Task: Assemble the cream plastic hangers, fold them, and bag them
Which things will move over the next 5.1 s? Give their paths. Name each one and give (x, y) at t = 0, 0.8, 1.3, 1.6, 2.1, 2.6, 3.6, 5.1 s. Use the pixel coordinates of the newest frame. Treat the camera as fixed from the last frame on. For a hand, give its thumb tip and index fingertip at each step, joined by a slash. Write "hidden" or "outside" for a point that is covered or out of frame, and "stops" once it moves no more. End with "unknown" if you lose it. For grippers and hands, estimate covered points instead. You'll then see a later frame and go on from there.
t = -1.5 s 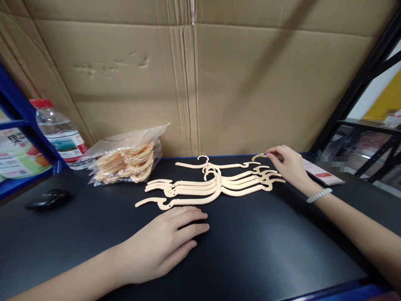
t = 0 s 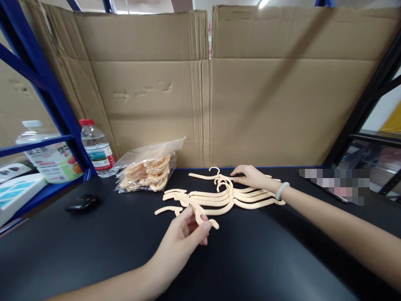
cream plastic folding hanger: (223, 177) (250, 177) (252, 193) (255, 196) (254, 199) (253, 199) (249, 206) (235, 201)
small cream hanger end piece: (200, 215) (177, 206) (184, 186) (190, 188) (194, 188) (192, 189) (185, 188) (166, 227)
left hand: (215, 219)/(205, 226) (201, 204)/(198, 204) (196, 197)/(199, 202) (198, 198)/(200, 204) (198, 199)/(200, 205) (197, 197)/(200, 205) (194, 198)/(190, 209) (218, 271)/(229, 238)
right hand: (235, 178)/(231, 178) (259, 185)/(254, 187) (264, 194)/(261, 200) (265, 196)/(258, 201) (265, 199)/(258, 203) (264, 200)/(257, 204) (258, 209)/(252, 211) (247, 210)/(251, 219)

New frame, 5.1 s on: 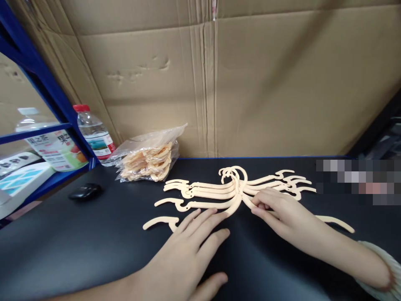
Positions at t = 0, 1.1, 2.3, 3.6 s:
cream plastic folding hanger: (241, 196) (236, 187) (234, 176) (236, 177)
small cream hanger end piece: (162, 222) (173, 189) (175, 178) (175, 180)
cream plastic folding hanger: (237, 196) (238, 182) (235, 173) (236, 174)
stack of cream plastic hangers: (237, 186) (236, 176) (234, 167) (234, 168)
left hand: (218, 272)/(233, 237) (213, 213)/(211, 183) (214, 196)/(210, 173) (207, 194)/(213, 190)
right hand: (254, 205)/(259, 216) (246, 189)/(248, 171) (242, 178)/(245, 163) (246, 178)/(243, 177)

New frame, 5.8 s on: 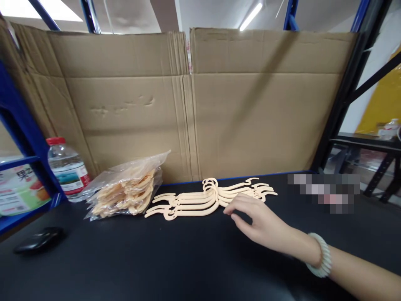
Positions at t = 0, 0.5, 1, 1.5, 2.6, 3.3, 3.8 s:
cream plastic folding hanger: (217, 202) (218, 201) (218, 205) (224, 202) (222, 209) (210, 206) (211, 209)
small cream hanger end piece: (160, 212) (159, 212) (158, 214) hidden (172, 219) (173, 222) (173, 222)
right hand: (235, 215)/(225, 218) (237, 208)/(230, 207) (232, 212)/(232, 213) (239, 210)/(239, 208) (235, 220)/(228, 213) (247, 204)/(245, 203) (246, 203)/(242, 201)

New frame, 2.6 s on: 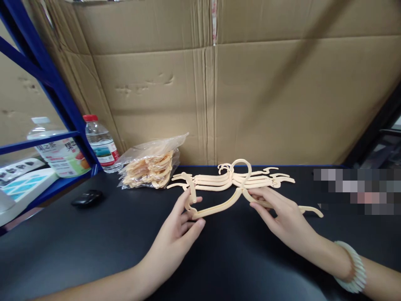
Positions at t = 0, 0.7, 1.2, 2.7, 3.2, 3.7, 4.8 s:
cream plastic folding hanger: (241, 191) (228, 187) (228, 190) (223, 195) (221, 191) (222, 195) (228, 216)
small cream hanger end piece: (190, 194) (191, 197) (191, 197) (183, 198) (182, 201) (183, 201) (191, 196)
left hand: (207, 217)/(195, 187) (196, 199)/(195, 198) (194, 200)/(195, 198) (196, 200)/(186, 190) (198, 201)/(184, 186) (198, 202)/(189, 194) (201, 204)/(196, 196)
right hand: (253, 203)/(247, 195) (267, 189)/(264, 189) (265, 189)/(260, 186) (259, 199)/(246, 190) (257, 203)/(250, 197) (257, 202)/(249, 198) (258, 209)/(251, 202)

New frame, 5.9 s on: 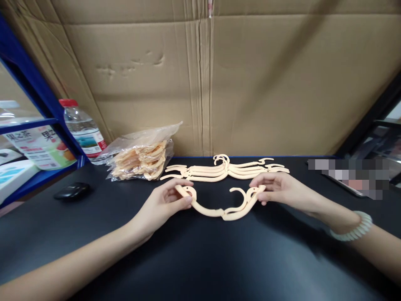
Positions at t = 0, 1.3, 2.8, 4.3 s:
cream plastic folding hanger: (223, 213) (225, 236) (174, 216) (175, 221)
small cream hanger end piece: (188, 192) (207, 205) hidden hidden
left hand: (195, 197)/(194, 185) (210, 204)/(205, 190) (183, 193)/(186, 188) (175, 181)/(183, 175)
right hand: (256, 197)/(252, 189) (235, 220)/(235, 216) (248, 191)/(247, 188) (265, 177)/(261, 173)

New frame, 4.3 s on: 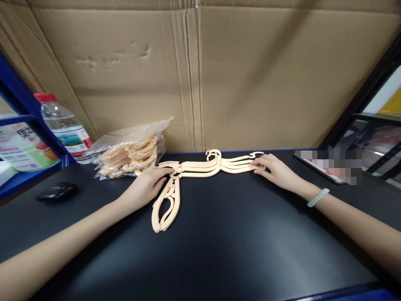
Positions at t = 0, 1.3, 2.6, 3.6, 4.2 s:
cream plastic folding hanger: (220, 168) (224, 142) (207, 165) (213, 211) (211, 221)
left hand: (166, 177)/(175, 171) (174, 179)/(166, 165) (181, 184)/(178, 174) (184, 187)/(179, 178) (201, 208)/(196, 200)
right hand: (254, 169)/(251, 166) (261, 157)/(262, 158) (258, 169)/(241, 163) (249, 172)/(251, 165) (234, 228)/(210, 214)

